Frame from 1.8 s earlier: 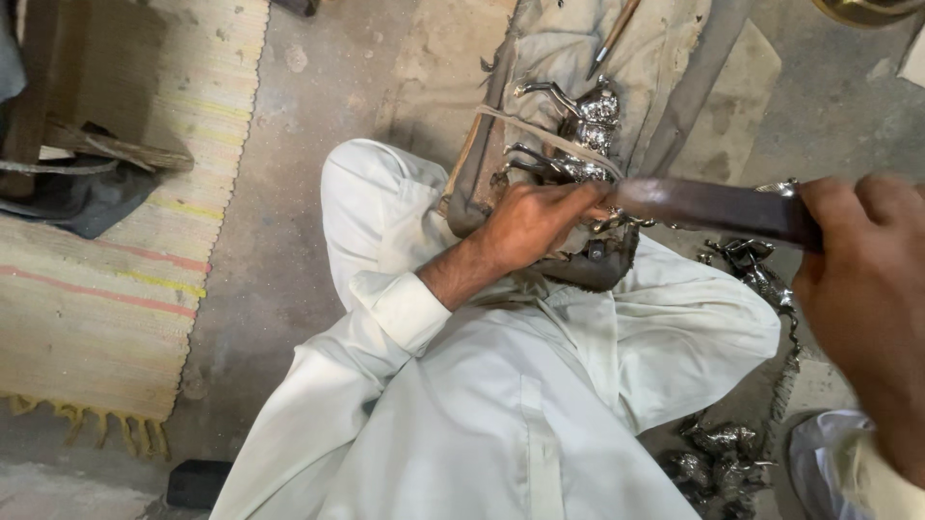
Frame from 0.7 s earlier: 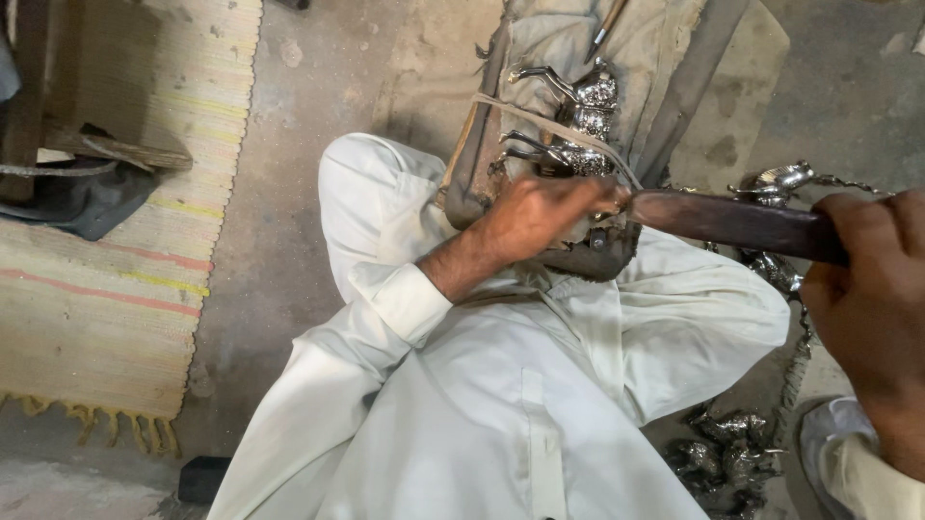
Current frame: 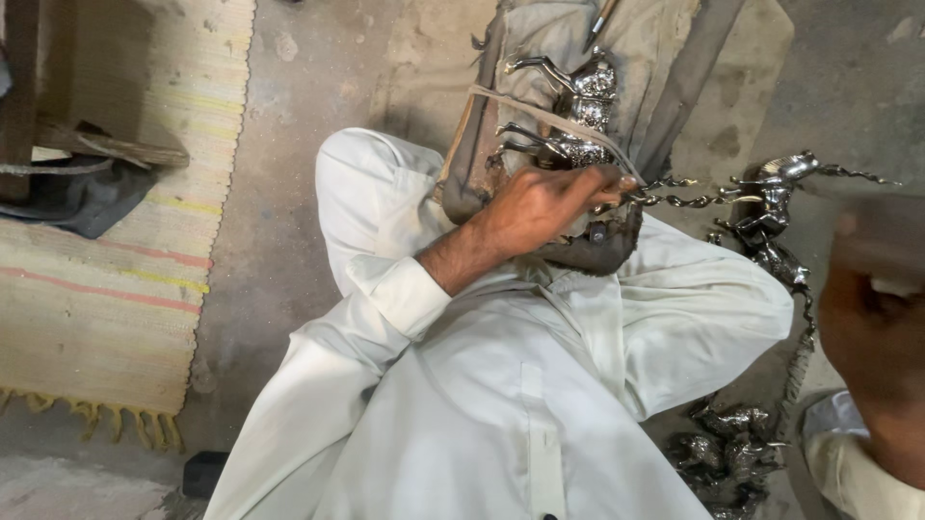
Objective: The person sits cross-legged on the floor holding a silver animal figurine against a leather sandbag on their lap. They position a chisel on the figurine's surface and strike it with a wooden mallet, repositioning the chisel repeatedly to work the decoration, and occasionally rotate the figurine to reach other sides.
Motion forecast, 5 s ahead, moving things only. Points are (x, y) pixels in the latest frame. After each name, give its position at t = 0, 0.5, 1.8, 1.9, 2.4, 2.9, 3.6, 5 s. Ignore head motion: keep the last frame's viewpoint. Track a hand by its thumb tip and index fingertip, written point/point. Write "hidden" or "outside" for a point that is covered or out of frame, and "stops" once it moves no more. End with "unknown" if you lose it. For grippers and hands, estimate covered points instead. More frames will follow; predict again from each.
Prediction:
dark wooden mallet stick: (874, 231) (781, 230) (772, 209) (757, 198) (751, 140) (725, 119) (817, 65) (714, 147)
small brown-handled chisel: (617, 188) (626, 201) (574, 102) (593, 126) (608, 142) (600, 143) (592, 139) (591, 169)
left hand: (595, 201)/(611, 173) (589, 205)/(623, 180) (584, 149)/(578, 110) (591, 165)/(598, 116) (575, 175)/(596, 137) (597, 176)/(592, 140) (590, 177)/(585, 134) (591, 186)/(589, 164)
right hand: (819, 261)/(833, 231) (826, 263)/(843, 235) (755, 251)/(785, 222) (745, 244)/(781, 215) (802, 180)/(827, 138) (823, 175)/(818, 121) (788, 141)/(810, 80) (819, 168)/(813, 128)

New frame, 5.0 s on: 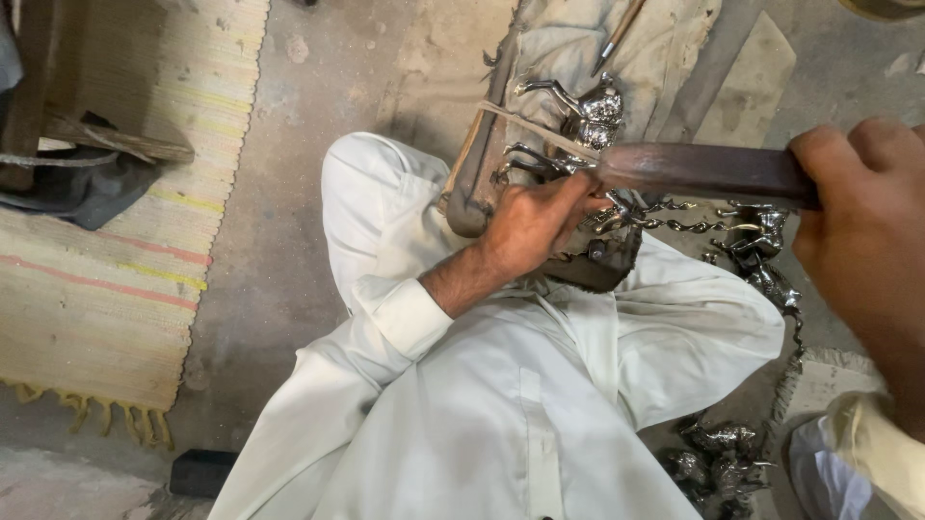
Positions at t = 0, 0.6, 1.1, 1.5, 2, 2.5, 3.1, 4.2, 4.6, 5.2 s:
dark wooden mallet stick: (715, 172) (713, 177) (726, 192) (774, 202) (862, 239) (621, 334) (629, 319) (890, 116) (761, 147) (783, 142)
small brown-handled chisel: (594, 186) (594, 190) (602, 200) (610, 189) (551, 139) (586, 130) (604, 147) (612, 164) (617, 166) (616, 174)
left hand: (594, 202)/(593, 182) (603, 209)/(595, 189) (596, 213)/(603, 192) (608, 213)/(607, 184) (574, 178)/(552, 142) (590, 179)/(588, 141) (600, 195)/(612, 139) (605, 198)/(597, 165) stops
right hand: (817, 198)/(813, 159) (824, 209)/(813, 179) (827, 228)/(826, 186) (826, 233)/(838, 199) (772, 271)/(799, 273) (615, 332)/(637, 304) (628, 298)/(622, 279) (821, 184)/(838, 184) (828, 192)/(845, 147) (832, 184)/(840, 163)

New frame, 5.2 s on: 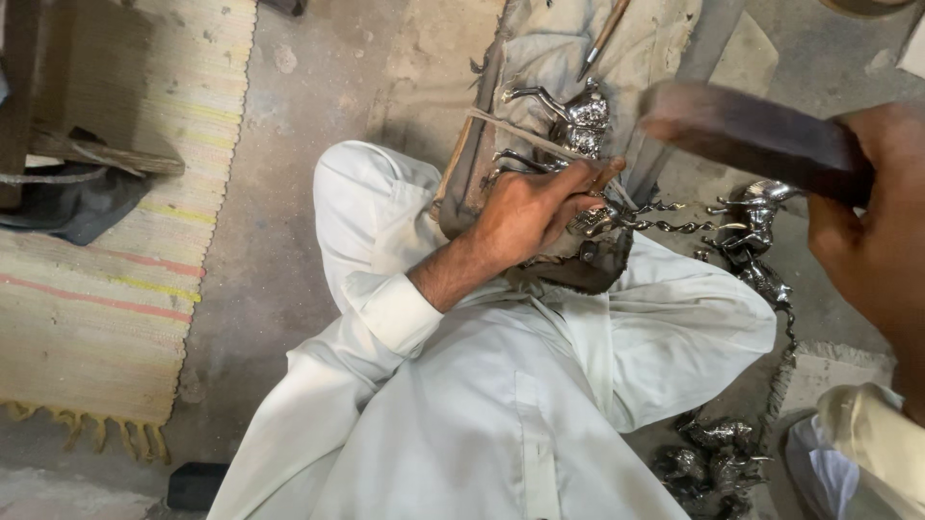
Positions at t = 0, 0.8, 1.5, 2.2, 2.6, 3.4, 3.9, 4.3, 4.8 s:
dark wooden mallet stick: (766, 142) (731, 162) (867, 202) (574, 323) stops
small brown-handled chisel: (606, 176) (605, 187) (474, 102) hidden hidden (477, 222) (421, 121) (446, 197) (478, 289)
silver spiral-horned antelope figurine: (581, 150) (581, 150) (581, 150) (578, 168) (578, 167) (603, 192) (592, 191) (585, 255) (593, 155)
beige cord strap: (543, 143) (543, 143) (543, 143) (546, 148) (510, 115) (557, 185) (522, 156) (569, 137) (556, 271)
left hand: (597, 206)/(593, 169) (594, 209)/(598, 182) (505, 131)/(488, 110) (511, 75)/(509, 67) (436, 1)/(415, 6) (482, 236)/(487, 228) (438, 131)/(464, 118) (534, 81)/(518, 91) (503, 329)/(488, 306)
right hand: (816, 181)/(823, 160) (835, 200)/(824, 165) (791, 256)/(818, 250) (648, 225)/(650, 210) (647, 219)/(631, 220) (692, 212)/(675, 224) (677, 207)/(661, 220) (695, 231)/(680, 247) (656, 58)/(662, 69)

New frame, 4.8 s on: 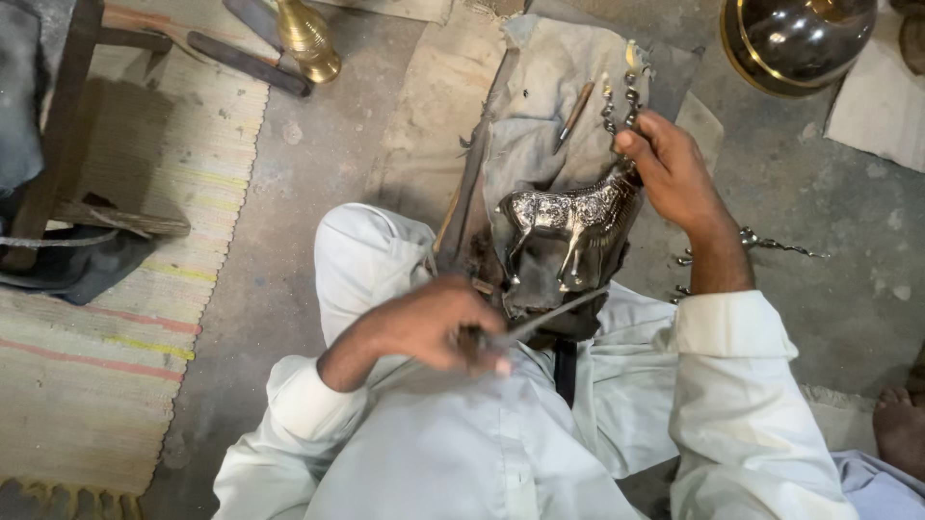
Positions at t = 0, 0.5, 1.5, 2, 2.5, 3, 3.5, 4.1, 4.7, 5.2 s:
small brown-handled chisel: (473, 338) (477, 276) (451, 252) (485, 254) (495, 279) (503, 245) (497, 251) (496, 247) (499, 251) (488, 246)
silver spiral-horned antelope figurine: (572, 212) (572, 216) (572, 216) (572, 216) (567, 246) (587, 222) stops
beige cord strap: (546, 315) (544, 276) (522, 285) (533, 295) (529, 320) (529, 295) (523, 291) (512, 280) (526, 306) (535, 273)
left hand: (498, 375)/(482, 354) (513, 279)/(499, 271) (480, 259)/(470, 252) (514, 262)/(485, 239) (524, 276)/(499, 239) (535, 240)/(518, 214) (512, 252)/(505, 238) (517, 242)/(508, 248) (518, 247)/(503, 255) (515, 252)/(491, 254)
right hand: (620, 132)/(627, 140) (599, 257)/(613, 250) (575, 288)/(576, 285) (574, 273)/(581, 285) (563, 306)/(560, 309) (566, 281)/(569, 293) (560, 290)/(567, 288) (541, 295)/(541, 285) (567, 295)/(589, 301) (538, 280)/(631, 233)

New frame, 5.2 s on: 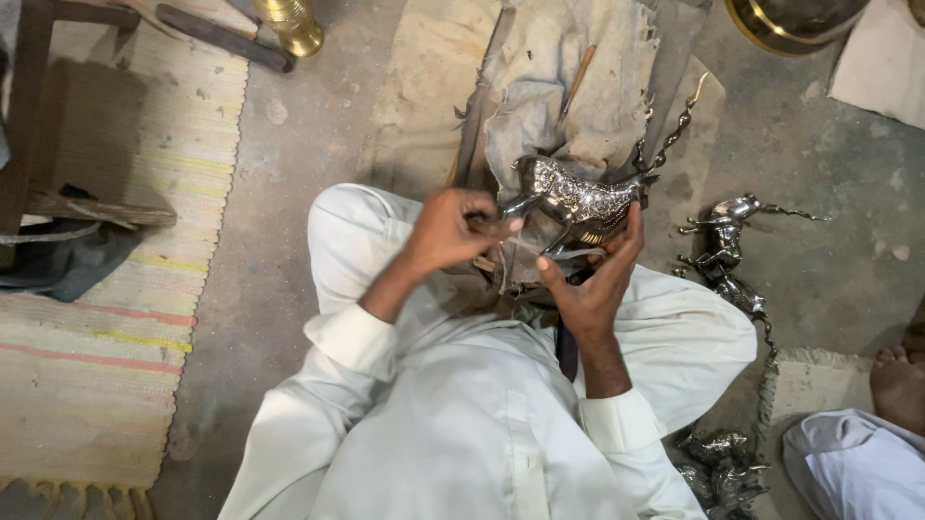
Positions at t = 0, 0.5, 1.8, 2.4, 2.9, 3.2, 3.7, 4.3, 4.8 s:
small brown-handled chisel: (487, 224) (395, 164) (398, 169) hidden hidden hidden hidden hidden (400, 124)
beige cord strap: (538, 250) (476, 216) (473, 222) (494, 235) (489, 234) (490, 229) (490, 232) (497, 229) (547, 251)
left hand: (515, 229)/(490, 232) (401, 186)/(413, 170) (414, 175)/(418, 165) (503, 145)/(510, 128) (481, 113)/(491, 114) (480, 114)/(494, 112) (471, 124)/(482, 102) (476, 150)/(472, 131) (422, 159)/(418, 131)
right hand: (539, 257)/(634, 205) (538, 260)/(632, 213) (542, 261)/(631, 211) (540, 266)/(631, 211) (535, 265)/(628, 210) (535, 267)/(629, 210) (535, 271)/(632, 214) (555, 266)/(635, 218) (623, 273)/(630, 260)

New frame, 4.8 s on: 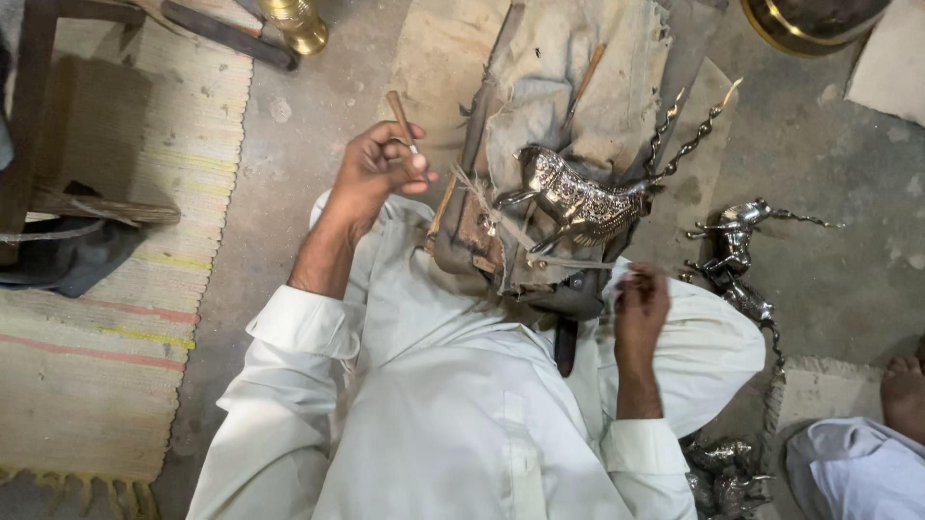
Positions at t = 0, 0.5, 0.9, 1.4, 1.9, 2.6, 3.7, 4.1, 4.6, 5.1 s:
dark wooden mallet stick: (565, 347) (623, 334) (710, 317) (767, 277) (757, 269) (771, 276) (802, 295) (790, 296) (818, 295) (796, 260)
small brown-handled chisel: (403, 124) (562, 150) (643, 197) (648, 215) (646, 217) (648, 217) (648, 224) (646, 225) (641, 220) (634, 207)
left hand: (425, 160)/(422, 131) (566, 206)/(572, 172) (620, 227)/(638, 188) (615, 230)/(638, 203) (615, 229)/(634, 205) (616, 231)/(632, 202) (591, 217)/(638, 211) (598, 218)/(631, 211) (591, 221)/(631, 208) (583, 219)/(626, 196)
right hand: (629, 277)/(635, 264) (622, 319)/(610, 301) (676, 319)/(676, 305) (763, 294)/(784, 264) (783, 300)/(800, 287) (786, 299)/(808, 290) (788, 310)/(811, 290) (795, 319)/(806, 297) (795, 309)/(811, 286) (798, 277)/(818, 268)

